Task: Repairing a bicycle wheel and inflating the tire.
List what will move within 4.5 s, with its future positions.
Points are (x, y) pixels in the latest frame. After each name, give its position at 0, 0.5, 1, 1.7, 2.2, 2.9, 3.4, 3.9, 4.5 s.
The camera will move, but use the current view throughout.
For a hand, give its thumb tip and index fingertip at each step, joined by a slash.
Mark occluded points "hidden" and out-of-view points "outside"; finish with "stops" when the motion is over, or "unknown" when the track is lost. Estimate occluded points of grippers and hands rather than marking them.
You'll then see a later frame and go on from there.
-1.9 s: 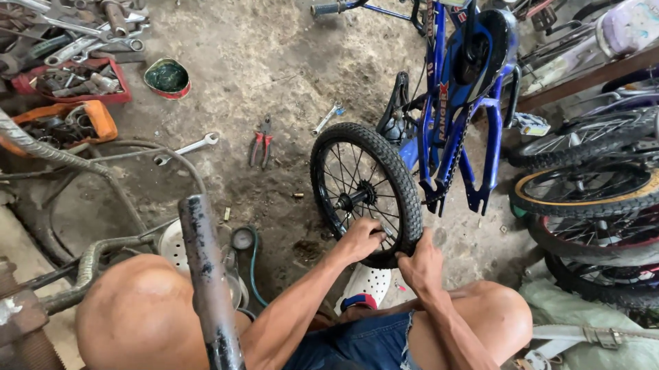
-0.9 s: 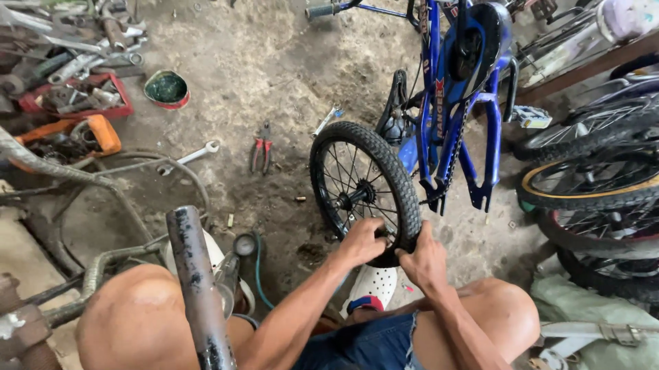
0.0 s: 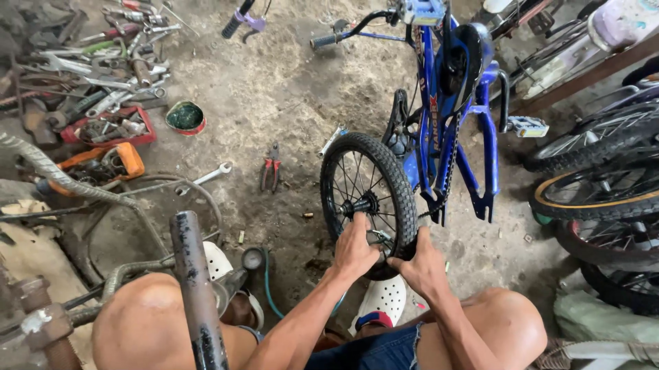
small black bicycle wheel: (368, 203) (373, 205) (374, 203) (369, 202) (371, 209) (365, 201) (367, 201) (363, 188) (366, 191)
floor pump with green hose: (212, 294) (212, 294) (212, 294) (240, 274) (157, 217) (140, 175) (124, 135) hidden hidden
left hand: (375, 244)/(365, 223) (368, 243)/(365, 236) (379, 242)/(377, 228) (271, 258)/(214, 215) (212, 247)/(212, 176) (240, 217)/(238, 189) (147, 210)/(172, 91) (242, 216)/(237, 186) (162, 215)/(139, 121)
right hand: (391, 260)/(418, 241) (391, 264)/(417, 243) (392, 256)/(415, 231) (371, 190)/(393, 180) (374, 189)/(400, 181) (370, 191)/(394, 183) (374, 192)/(397, 186) (372, 184)/(396, 179) (372, 190)/(395, 188)

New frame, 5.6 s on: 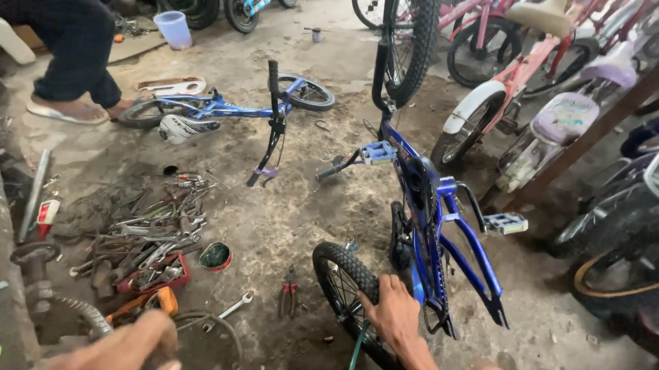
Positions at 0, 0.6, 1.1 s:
floor pump with green hose: (154, 355) (214, 340) (138, 356)
left hand: outside/(158, 351) (226, 346)/(216, 335) (154, 351)/(129, 332)

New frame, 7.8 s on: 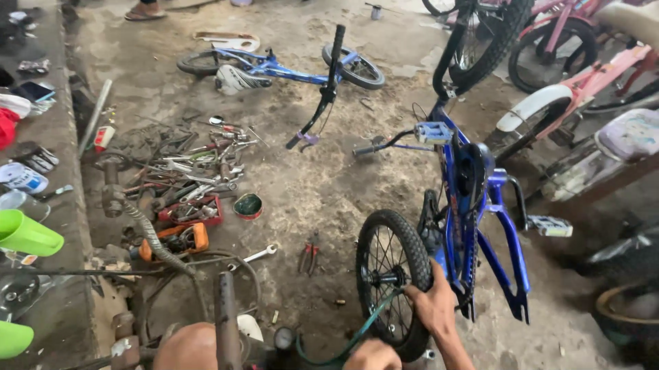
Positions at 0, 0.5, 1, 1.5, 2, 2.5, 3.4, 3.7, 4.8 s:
small black bicycle wheel: (393, 282) (383, 282) (376, 285) (378, 284) (374, 284) (374, 285) (367, 283) (372, 284) (414, 276)
floor pump with green hose: (239, 334) (239, 334) (239, 334) (239, 334) (239, 334) (239, 334) (239, 334) (239, 334) (257, 338)
right hand: (410, 289)/(432, 260) (408, 282)/(422, 264) (396, 298)/(408, 268) (400, 306)/(406, 284) (392, 310)/(400, 292) (396, 313)/(403, 289) (389, 314)/(397, 292) (387, 303)/(399, 288) (432, 245)/(446, 254)

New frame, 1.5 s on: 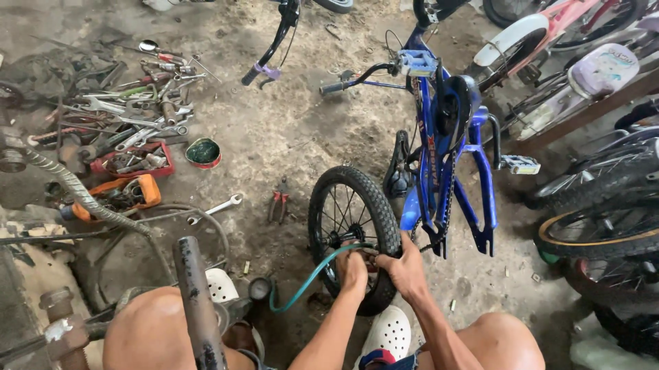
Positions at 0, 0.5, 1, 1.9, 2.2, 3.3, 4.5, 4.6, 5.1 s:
small black bicycle wheel: (353, 236) (350, 238) (351, 240) (344, 239) (349, 240) (392, 228) (395, 226) (395, 225) (390, 221)
floor pump with green hose: (216, 311) (216, 311) (216, 311) (216, 311) (216, 311) (221, 314) (242, 174) (265, 170) (273, 172)
left hand: (355, 245)/(362, 242) (365, 256)/(366, 242) (362, 261)/(367, 247) (335, 257)/(341, 246) (345, 269)/(344, 257) (260, 313)/(253, 294) (230, 196)/(204, 186) (251, 198)/(226, 192) (249, 207)/(236, 201)
right hand: (378, 259)/(384, 237) (371, 264)/(379, 245) (375, 266)/(381, 241) (367, 268)/(375, 245) (366, 258)/(377, 241) (412, 196)/(423, 204) (423, 206)/(432, 207) (421, 207)/(429, 211) (413, 205)/(421, 214)

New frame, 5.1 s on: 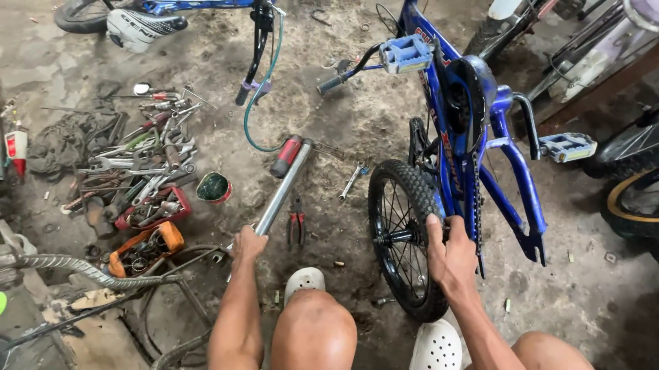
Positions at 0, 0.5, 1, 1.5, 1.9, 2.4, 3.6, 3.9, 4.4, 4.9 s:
small black bicycle wheel: (409, 238) (384, 257) (341, 258) (361, 275) (345, 268) (322, 260) (321, 250) (326, 253) (385, 294) (398, 295)
floor pump with green hose: (280, 195) (274, 217) stops
left hand: (265, 236)/(252, 231) (355, 205)/(334, 215) (327, 255)/(306, 233) (354, 281)/(322, 238) (341, 276)/(317, 239) (287, 233)/(294, 239) (300, 233)/(288, 241) (318, 244)/(305, 245) (433, 352)/(399, 312) outside/(416, 333)
right hand: (432, 219)/(445, 223) (403, 239)/(409, 236) (421, 278)/(426, 269) (422, 317)/(432, 299) (418, 311)/(430, 295) (417, 304)/(427, 288) (442, 293)/(442, 290) (407, 292)/(411, 287) (448, 259)/(426, 267) (440, 289)/(449, 285)

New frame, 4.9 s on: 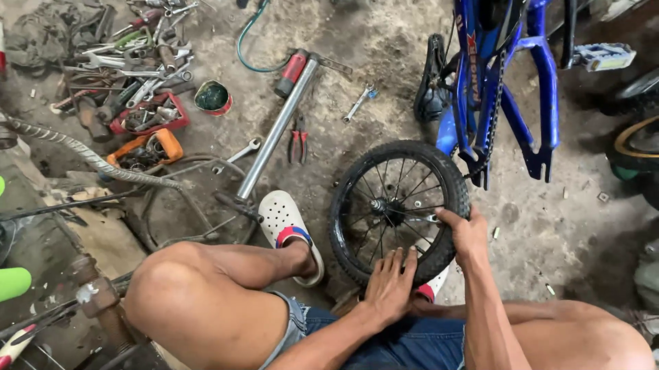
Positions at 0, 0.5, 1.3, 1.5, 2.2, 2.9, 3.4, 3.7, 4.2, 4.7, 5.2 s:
small black bicycle wheel: (398, 214) (396, 214) (352, 192) (346, 184) (333, 178) (330, 177) stops
left hand: (415, 297)/(411, 247) (401, 293)/(409, 246) (364, 210)/(353, 190) (362, 189)/(348, 178) (344, 172)/(335, 166) (334, 169)/(327, 163) (332, 169)/(324, 166) (329, 170)/(320, 168) stops
right hand: (441, 211)/(450, 208) (445, 199)/(446, 205) (449, 203)/(452, 175) (434, 213)/(439, 185) (406, 232)/(407, 199) (402, 234)/(404, 202) stops

